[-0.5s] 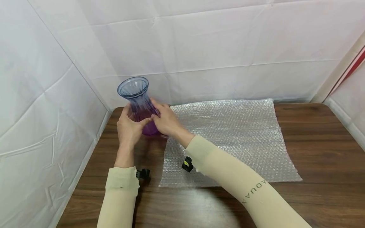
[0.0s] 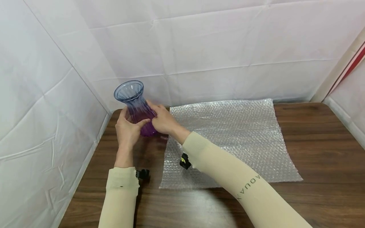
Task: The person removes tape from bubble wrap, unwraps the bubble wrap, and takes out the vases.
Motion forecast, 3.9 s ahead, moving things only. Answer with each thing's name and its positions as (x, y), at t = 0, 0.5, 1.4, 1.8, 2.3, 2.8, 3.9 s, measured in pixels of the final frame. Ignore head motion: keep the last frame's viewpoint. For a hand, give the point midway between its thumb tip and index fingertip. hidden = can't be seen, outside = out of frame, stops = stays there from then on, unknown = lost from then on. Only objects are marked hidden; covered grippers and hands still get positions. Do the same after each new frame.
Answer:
blue and purple glass vase: (138, 109) (137, 109) (135, 109) (134, 108) (132, 109) stops
left hand: (142, 112) (142, 112) (139, 111) (137, 111) (134, 111) stops
right hand: (154, 109) (153, 110) (151, 112) (150, 113) (148, 115) (147, 116) (147, 118)

